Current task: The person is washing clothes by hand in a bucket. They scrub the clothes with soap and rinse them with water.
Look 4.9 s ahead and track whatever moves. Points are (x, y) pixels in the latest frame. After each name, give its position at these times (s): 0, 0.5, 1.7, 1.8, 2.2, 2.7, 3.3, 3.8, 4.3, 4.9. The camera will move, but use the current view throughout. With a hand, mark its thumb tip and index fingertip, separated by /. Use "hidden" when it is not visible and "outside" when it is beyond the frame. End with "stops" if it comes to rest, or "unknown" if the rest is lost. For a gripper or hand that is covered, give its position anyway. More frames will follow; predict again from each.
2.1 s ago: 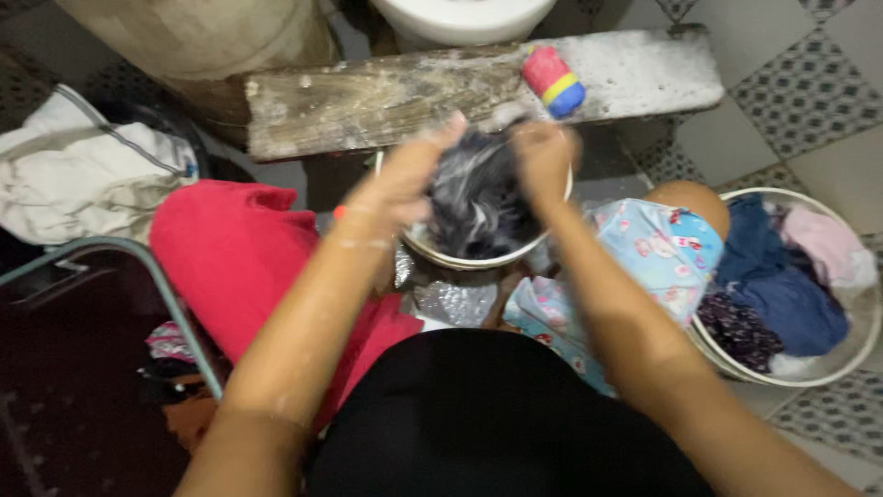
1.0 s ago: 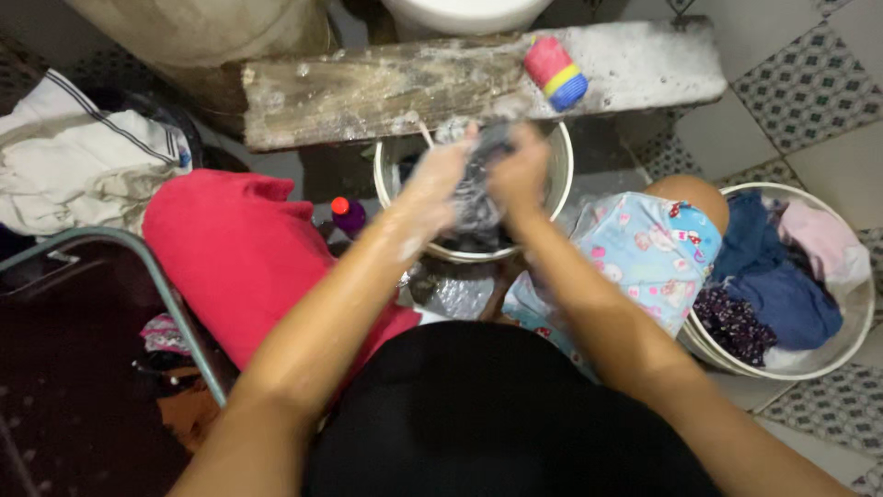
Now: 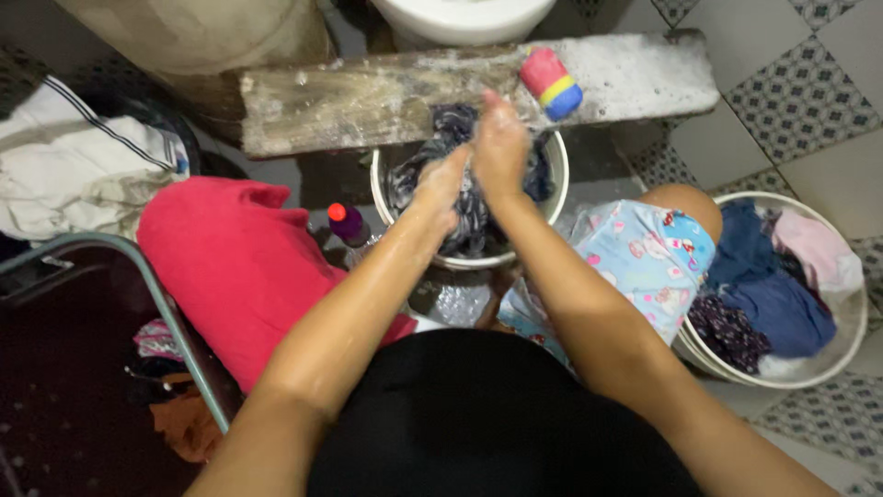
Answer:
dark wet garment: (466, 186) (453, 167) (438, 118) (419, 130) (474, 174) (466, 191) (459, 228) (465, 220) (441, 146) (482, 194)
left hand: (463, 138)/(478, 147) (415, 92)/(433, 99) (349, 72)/(421, 75) (347, 64)/(408, 66) (466, 130)/(488, 135) (450, 197)/(442, 199) (472, 255)/(466, 254) (470, 254)/(468, 254) (407, 53)/(437, 76) (475, 117)/(490, 141)
right hand: (474, 117)/(463, 104) (495, 147)/(491, 139) (484, 154)/(482, 130) (488, 154)/(488, 136) (455, 121)/(462, 142) (490, 192)/(516, 150) (454, 253)/(480, 221) (474, 247)/(488, 234) (484, 139)/(483, 140) (518, 119)/(518, 129)

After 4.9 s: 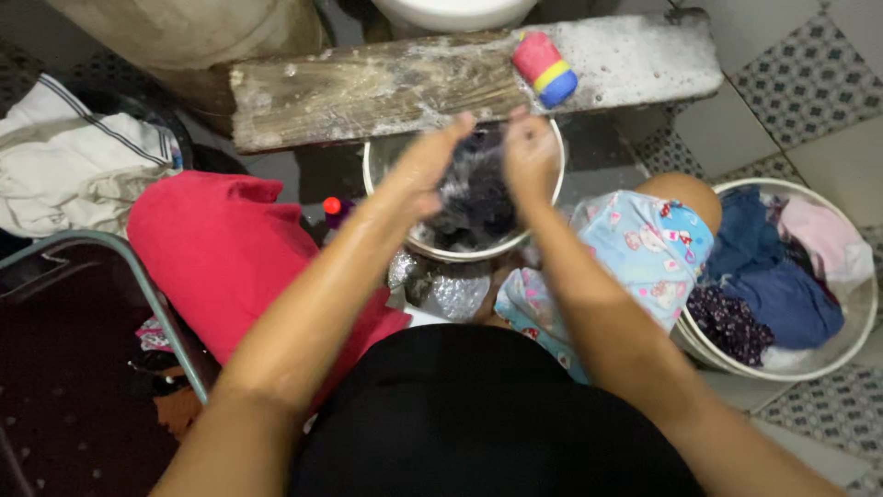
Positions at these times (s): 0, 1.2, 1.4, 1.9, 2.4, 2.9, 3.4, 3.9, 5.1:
dark wet garment: (476, 191) (434, 146) (461, 186) (449, 145) (437, 153) (458, 181) (435, 159) (455, 185) (438, 151)
left hand: (466, 113)/(483, 136) (401, 86)/(422, 90) (467, 131)/(479, 140) (453, 52)/(465, 78) (444, 94)/(464, 112) (484, 150)/(497, 157) (418, 93)/(447, 111) (475, 122)/(491, 139) (489, 120)/(502, 127)
right hand: (510, 113)/(512, 123) (450, 153)/(454, 141) (458, 118)/(461, 133) (481, 149)/(491, 138) (465, 162)/(490, 131) (470, 116)/(469, 129) (487, 159)/(493, 140) (463, 122)/(474, 132) (481, 124)/(479, 127)

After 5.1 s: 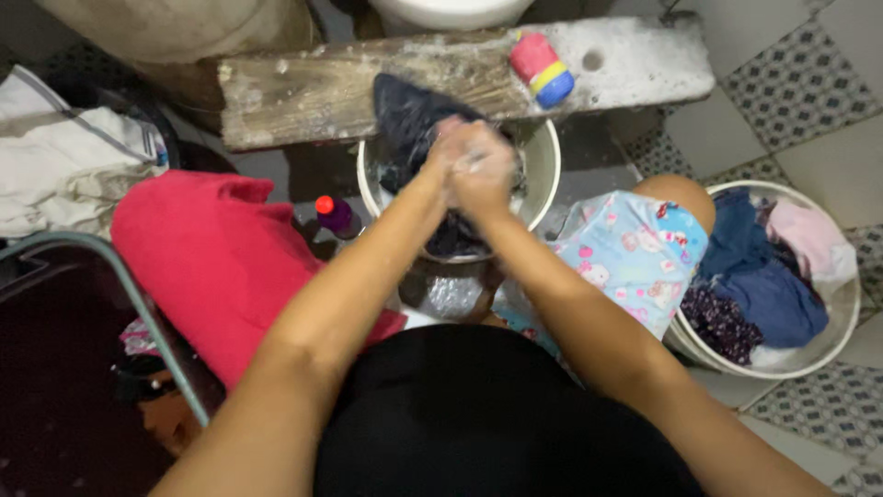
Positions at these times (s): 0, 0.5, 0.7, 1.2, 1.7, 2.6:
dark wet garment: (428, 155) (466, 126) (486, 100) (464, 178) (461, 214) (448, 171)
left hand: (479, 124)/(492, 131) (463, 55)/(485, 65) (450, 154)/(452, 156) (454, 209)/(445, 152) (449, 223)/(441, 218) (399, 160)/(400, 139)
right hand: (471, 128)/(470, 131) (550, 77)/(552, 47) unknown

